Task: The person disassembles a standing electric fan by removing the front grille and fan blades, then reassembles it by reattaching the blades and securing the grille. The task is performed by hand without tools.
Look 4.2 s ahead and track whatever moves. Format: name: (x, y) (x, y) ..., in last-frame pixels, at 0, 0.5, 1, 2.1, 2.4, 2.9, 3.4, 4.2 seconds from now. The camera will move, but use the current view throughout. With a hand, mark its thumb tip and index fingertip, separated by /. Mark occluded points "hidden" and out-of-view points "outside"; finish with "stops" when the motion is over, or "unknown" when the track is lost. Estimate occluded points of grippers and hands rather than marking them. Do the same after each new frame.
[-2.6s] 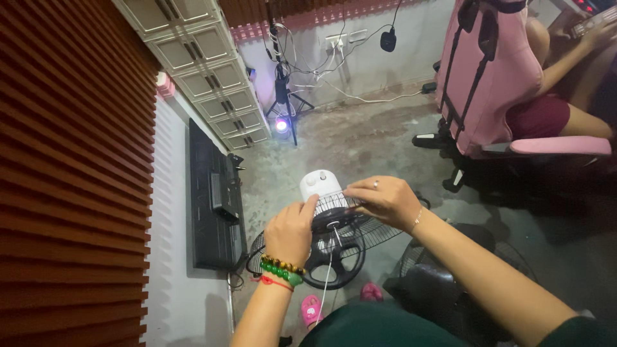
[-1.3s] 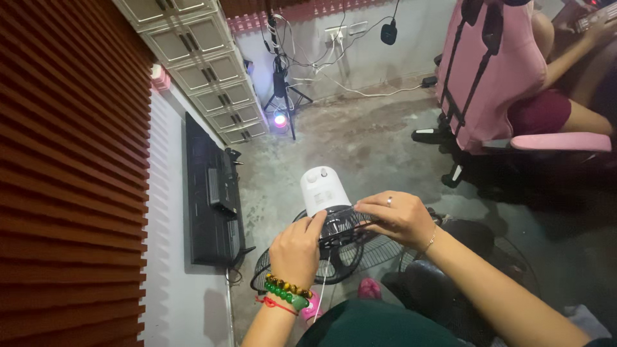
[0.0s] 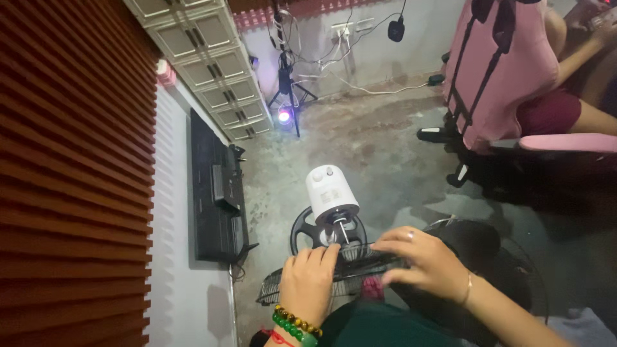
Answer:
black wire rear fan grille: (355, 267) (326, 293) (323, 299) (319, 301) (324, 296) (326, 291) (327, 288) (361, 289)
left hand: (328, 269)/(334, 246) (313, 295)/(316, 273) (310, 302)/(315, 280) (311, 298)/(317, 279) (312, 296)/(320, 271) (320, 288)/(328, 267) (322, 289)/(329, 264) (349, 229)/(334, 237)
right hand: (387, 273)/(378, 247) (339, 211)/(334, 225) (338, 213)/(336, 217) (361, 212)/(355, 219) (346, 212)/(343, 211) (344, 215)/(338, 217) (343, 215)/(337, 218) (410, 283)/(402, 257)

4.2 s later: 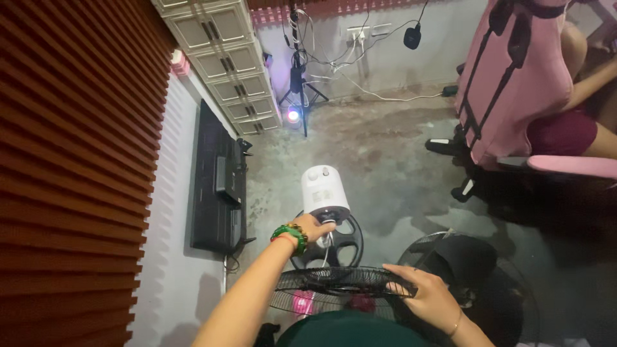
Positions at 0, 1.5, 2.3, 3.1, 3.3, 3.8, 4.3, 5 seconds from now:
black wire rear fan grille: (337, 287) (349, 288) (343, 291) (349, 291) (352, 290) (353, 287) (351, 290) (346, 290)
left hand: (336, 227)/(322, 234) (310, 233)/(323, 211) (300, 237)/(317, 222) (321, 214)/(332, 223) (323, 213)/(325, 216) (335, 212)/(309, 216) (323, 213)/(336, 222) (321, 211)/(335, 218)
right hand: (387, 288)/(383, 261) (404, 299)/(401, 269) (397, 302)/(395, 274) (395, 300)/(393, 273) (399, 299)/(397, 272) (399, 299)/(397, 271) (397, 298)/(394, 272) (391, 296)/(386, 268)

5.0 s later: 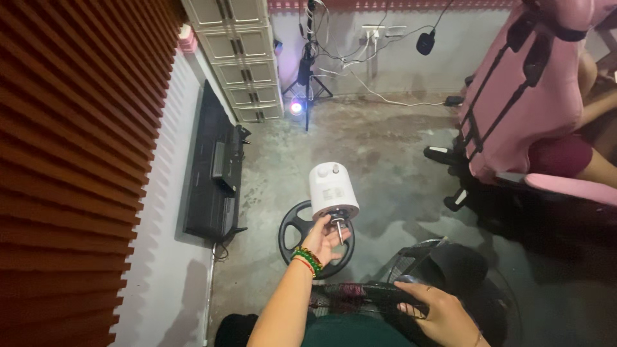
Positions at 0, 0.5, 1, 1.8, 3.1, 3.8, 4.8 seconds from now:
black wire rear fan grille: (353, 300) (357, 286) (355, 283) (354, 279) (352, 283) stops
left hand: (328, 216)/(341, 223) (341, 214)/(333, 214) (338, 212)/(337, 221) (327, 216)/(341, 229) (324, 215)/(335, 227) (325, 216)/(337, 224) (335, 213)/(338, 223)
right hand: (399, 310)/(395, 281) (400, 288)/(396, 260) (398, 282)/(391, 256) (394, 281)/(387, 255) (393, 286)/(385, 261) (391, 284)/(383, 259) (388, 284)/(380, 260)

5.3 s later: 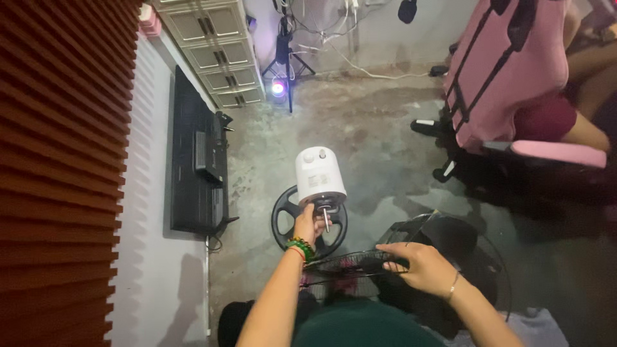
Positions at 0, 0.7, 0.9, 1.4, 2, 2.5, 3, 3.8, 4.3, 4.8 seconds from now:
left hand: (311, 202)/(327, 213) (317, 207)/(325, 218) (316, 216)/(325, 220) (327, 200)/(331, 207) (319, 201)/(324, 209) (329, 194)/(325, 209) (319, 206)/(321, 218) (326, 202)/(329, 214) (310, 219)/(310, 226) (320, 202)/(321, 217)

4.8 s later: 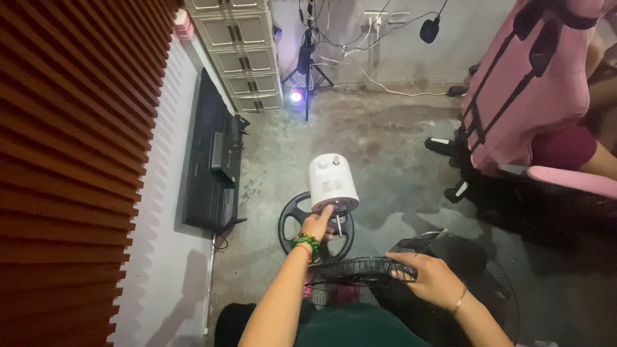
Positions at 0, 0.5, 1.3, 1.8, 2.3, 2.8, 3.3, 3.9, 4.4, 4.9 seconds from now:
left hand: (329, 209)/(329, 224) (340, 206)/(331, 220) (333, 207)/(340, 216) (319, 221)/(323, 228) (337, 207)/(333, 225) (323, 219)/(326, 231) (340, 207)/(335, 221) (318, 222)/(322, 231) (334, 208)/(334, 220) (322, 225)/(326, 231)
right hand: (393, 275)/(387, 252) (391, 276)/(385, 253) (393, 280)/(388, 255) (395, 281)/(390, 257) (394, 284)/(388, 259) stops

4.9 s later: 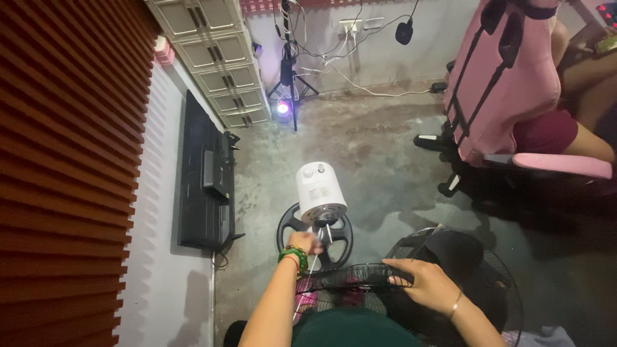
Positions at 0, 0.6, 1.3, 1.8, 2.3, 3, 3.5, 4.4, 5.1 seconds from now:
black wire rear fan grille: (348, 284) (349, 282) (349, 282) (339, 274) (343, 271) (340, 264) (323, 252) (335, 265) (331, 225)
black plastic grille lock nut: (327, 220) (328, 221) (336, 231) (334, 241) hidden hidden hidden hidden hidden
left hand: (316, 230)/(321, 235) (307, 221)/(317, 229) (333, 227)/(334, 229) (311, 238)/(316, 237) (329, 239)/(332, 243) (299, 270)/(300, 247) (265, 265)/(273, 239) (269, 239)/(267, 229) (261, 235)/(268, 215)
right hand: (389, 282)/(383, 258) (389, 280)/(383, 256) (387, 280)/(382, 256) (378, 267)/(372, 248) (385, 267)/(378, 247) (375, 246)/(368, 228) (350, 229)/(342, 210) (390, 220)/(384, 197) (395, 206)/(388, 185)

